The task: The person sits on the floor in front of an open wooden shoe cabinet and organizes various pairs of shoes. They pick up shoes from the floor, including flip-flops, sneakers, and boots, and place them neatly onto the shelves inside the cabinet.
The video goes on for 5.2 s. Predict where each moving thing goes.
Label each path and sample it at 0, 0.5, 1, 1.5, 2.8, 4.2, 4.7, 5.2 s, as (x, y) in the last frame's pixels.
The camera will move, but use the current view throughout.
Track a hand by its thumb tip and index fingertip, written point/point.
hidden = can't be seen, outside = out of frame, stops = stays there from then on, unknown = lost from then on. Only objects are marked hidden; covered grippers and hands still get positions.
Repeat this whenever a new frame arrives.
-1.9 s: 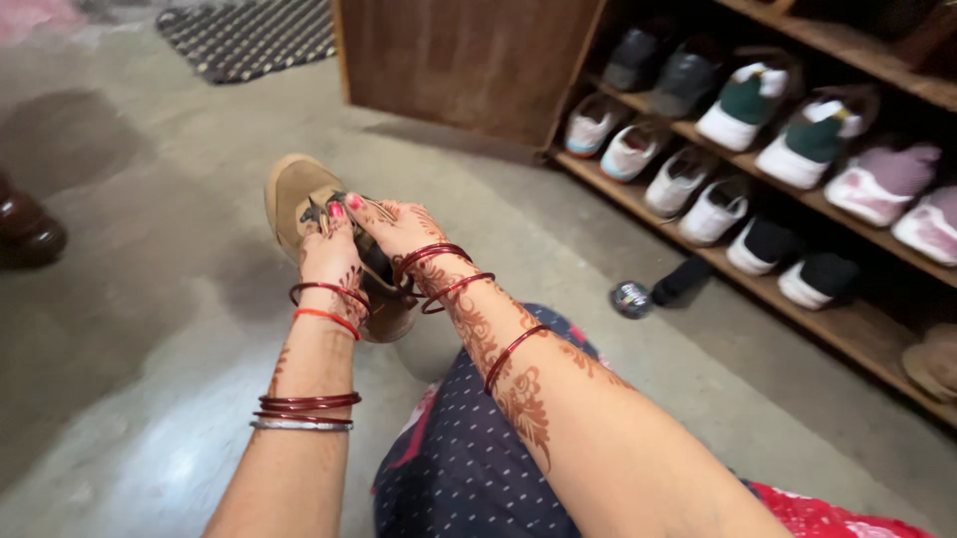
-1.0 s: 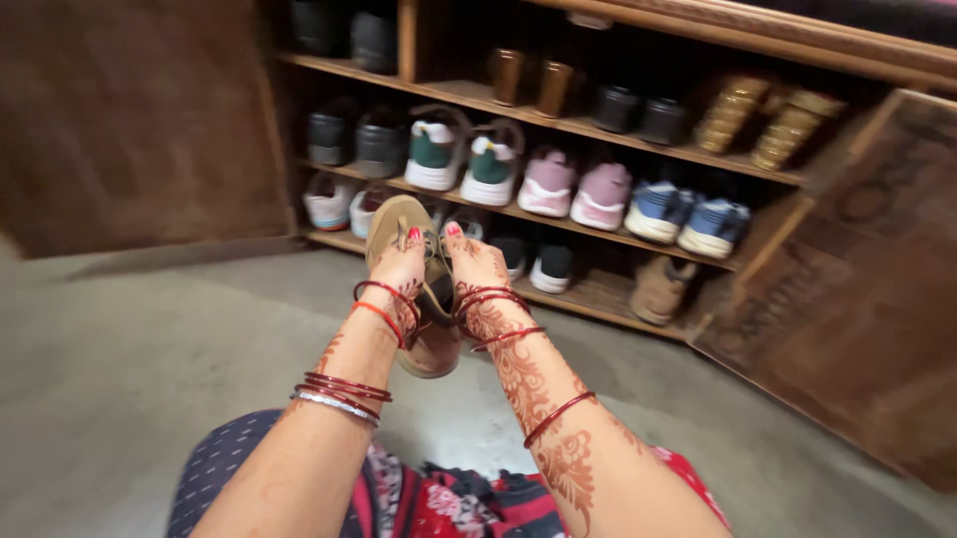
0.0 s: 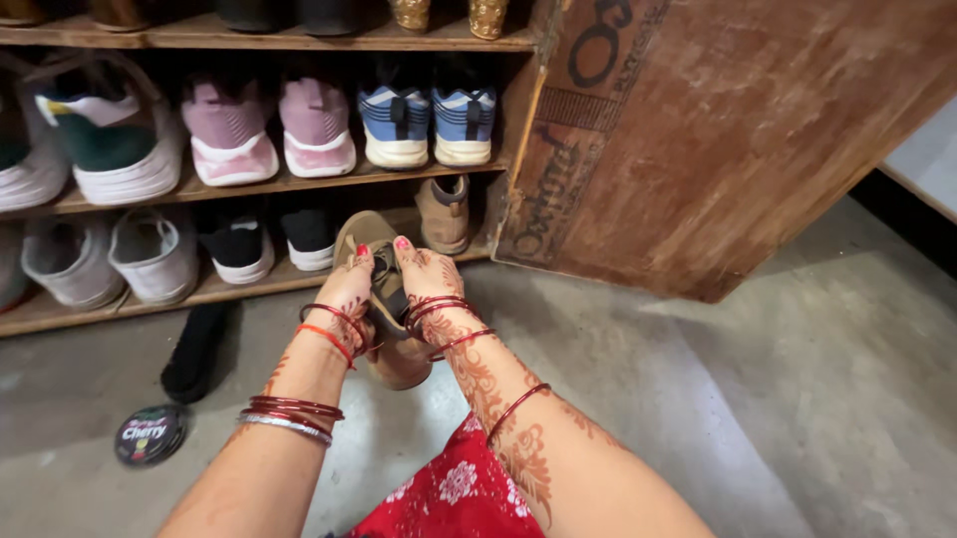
tan suede boot: (383, 296) (396, 254) (392, 247) (391, 245) (384, 221) (380, 228) stops
black shoe brush: (199, 350) (199, 350) (199, 350) (199, 350) (199, 350) (199, 350) (196, 344) (161, 353)
left hand: (365, 241)/(380, 257) (374, 206)/(388, 218) (378, 199)/(377, 212) (357, 244)/(371, 260) (364, 196)/(389, 207) (218, 318)/(190, 326) (175, 355)/(153, 357) (180, 352)/(167, 373)
right hand: (400, 238)/(410, 265) (398, 215)/(411, 209) (396, 224)/(410, 205) (436, 234)/(402, 254) (407, 194)/(392, 230) (265, 298)/(274, 334) (209, 355)/(221, 364) (192, 361)/(196, 356)

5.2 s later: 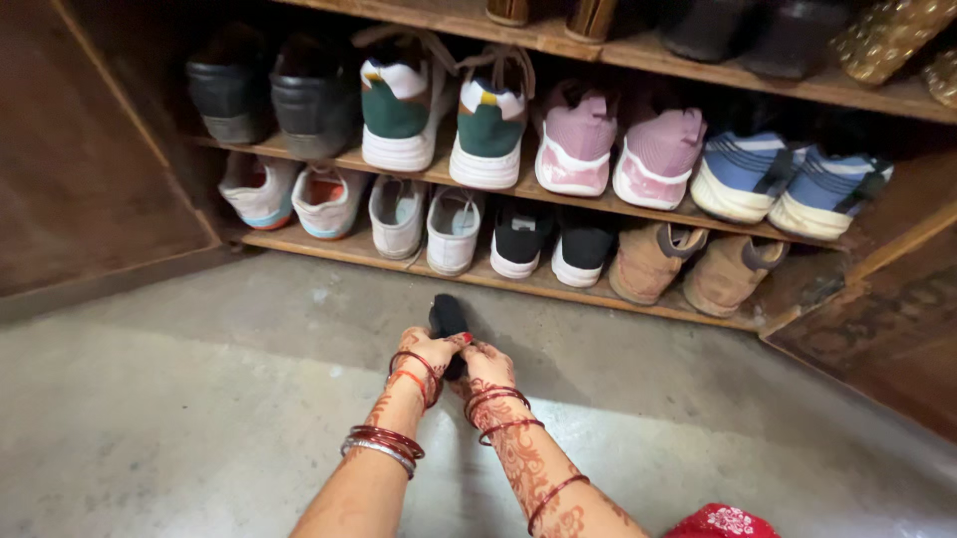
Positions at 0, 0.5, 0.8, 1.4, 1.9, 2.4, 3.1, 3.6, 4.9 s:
black shoe brush: (449, 332) (418, 308) (380, 325) (350, 351) (360, 352) hidden hidden hidden (360, 363)
round Cherry shoe polish tin: (420, 387) (420, 387) (420, 387) (413, 385) (417, 375) (392, 221) outside outside hidden
left hand: (465, 337)/(444, 348) (434, 319)/(407, 307) (396, 333)/(393, 324) (348, 371)/(325, 359) (375, 371)/(342, 354) (371, 234)/(366, 217) outside (390, 29)/outside (375, 356)/(343, 340)
right hand: (467, 346)/(465, 340) (452, 329)/(446, 313) (411, 356)/(406, 332) (406, 405)/(431, 358) (407, 397)/(436, 358) (367, 247)/(427, 199) outside outside (385, 378)/(385, 387)

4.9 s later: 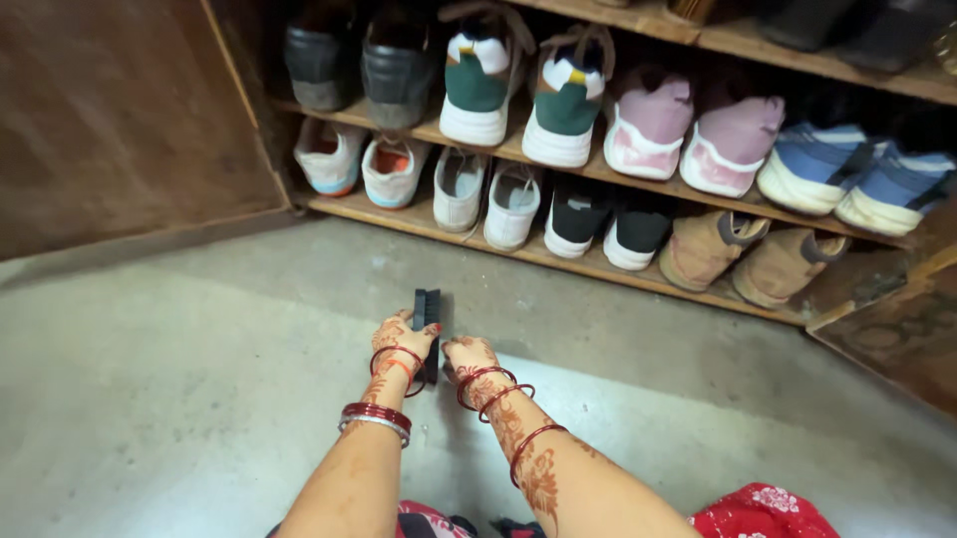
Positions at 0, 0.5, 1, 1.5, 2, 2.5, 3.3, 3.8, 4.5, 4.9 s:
black shoe brush: (426, 332) (430, 333) (455, 301) (485, 250) (577, 72) outside outside outside stops
left hand: (438, 326)/(408, 310) (439, 347)/(414, 336) (456, 297)/(453, 298) (476, 251)/(475, 249) (576, 174)/(526, 91) outside outside outside outside (882, 29)/outside
right hand: (446, 348)/(444, 356) (450, 349)/(441, 350) (466, 312)/(468, 299) (470, 317)/(495, 248) (523, 192)/(592, 102) outside outside outside outside (880, 44)/outside

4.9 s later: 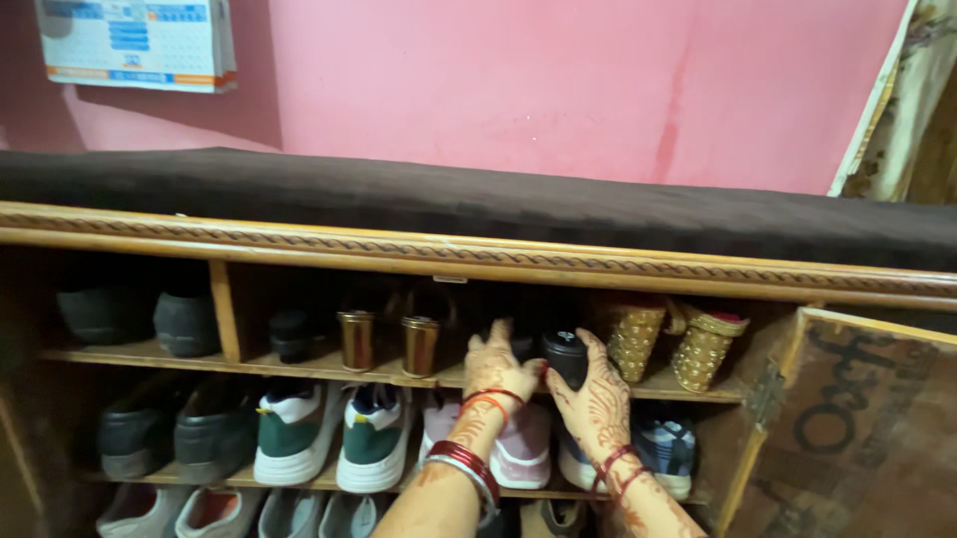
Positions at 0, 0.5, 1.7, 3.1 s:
black block-heeled shoe: (565, 356) (570, 359) (584, 346) (584, 346)
left hand: (543, 363)/(506, 315) (536, 369)/(510, 325) (463, 490)/(401, 439) outside
right hand: (547, 372)/(582, 327) (549, 378)/(588, 331) (474, 495)/(512, 429) outside/(499, 516)

